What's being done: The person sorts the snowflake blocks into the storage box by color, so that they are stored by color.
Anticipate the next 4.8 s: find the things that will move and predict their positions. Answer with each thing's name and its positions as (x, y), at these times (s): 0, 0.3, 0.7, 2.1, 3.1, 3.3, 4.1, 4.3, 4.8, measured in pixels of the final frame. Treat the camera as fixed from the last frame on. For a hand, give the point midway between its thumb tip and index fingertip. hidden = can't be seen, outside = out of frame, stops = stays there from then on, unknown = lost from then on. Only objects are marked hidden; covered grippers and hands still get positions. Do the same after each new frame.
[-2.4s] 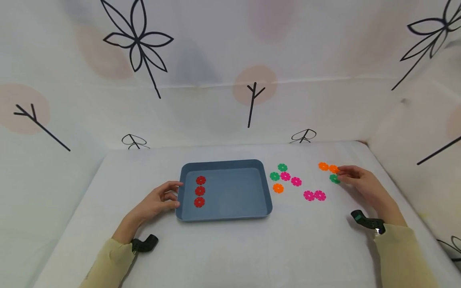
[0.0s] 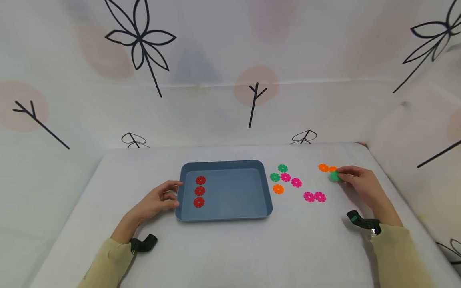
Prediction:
green snowflake block: (334, 177) (328, 173) (312, 169) (241, 168) (219, 173) (217, 174) (217, 178) stops
right hand: (345, 173) (339, 172) (323, 166) (250, 166) (227, 172) (226, 174) (224, 177) stops

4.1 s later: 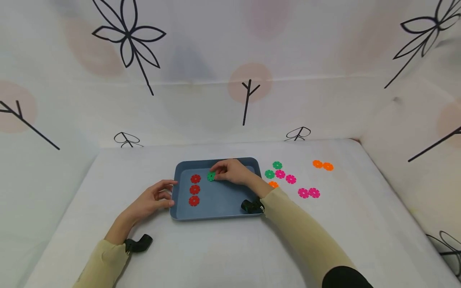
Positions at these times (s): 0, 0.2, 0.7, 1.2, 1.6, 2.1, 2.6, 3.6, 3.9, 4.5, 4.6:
right hand: (219, 176) (219, 175) (219, 176) (219, 177) (223, 168) (255, 157) (287, 160) (284, 164) (284, 164) (286, 161) (286, 159)

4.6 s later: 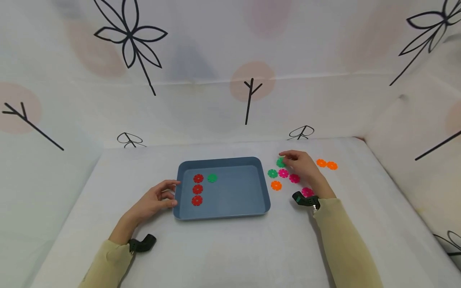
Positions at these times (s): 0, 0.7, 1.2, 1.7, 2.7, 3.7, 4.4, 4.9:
green snowflake block: (281, 162) (280, 162) (281, 162) (289, 158) (267, 157) (231, 167) (215, 183) (214, 186)
right hand: (290, 159) (289, 159) (290, 157) (298, 153) (276, 154) (238, 164) (221, 178) (221, 183)

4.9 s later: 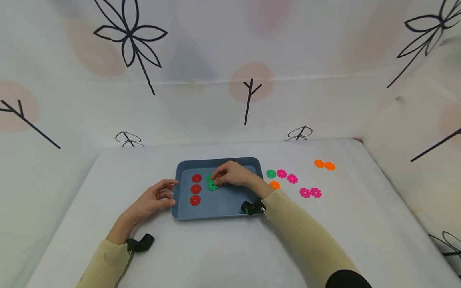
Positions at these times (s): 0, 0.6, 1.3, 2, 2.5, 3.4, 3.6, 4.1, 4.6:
right hand: (219, 182) (218, 184) (220, 188) (220, 187) (226, 173) (274, 163) (277, 166) (277, 170) (276, 171)

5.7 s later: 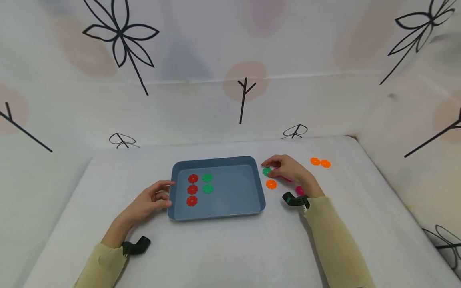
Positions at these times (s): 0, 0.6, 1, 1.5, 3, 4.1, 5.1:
green snowflake block: (267, 171) (267, 170) (268, 169) (268, 166) (242, 158) (212, 196) (209, 200)
right hand: (272, 170) (273, 171) (274, 165) (275, 162) (250, 155) (220, 193) (216, 196)

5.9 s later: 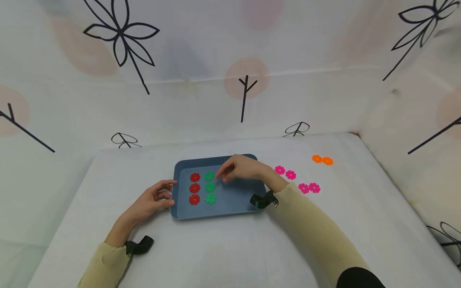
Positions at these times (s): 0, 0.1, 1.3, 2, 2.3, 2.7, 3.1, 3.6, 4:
right hand: (226, 180) (232, 173) (316, 164) (336, 161) (337, 162) (339, 160) (338, 158) (337, 157) (329, 154)

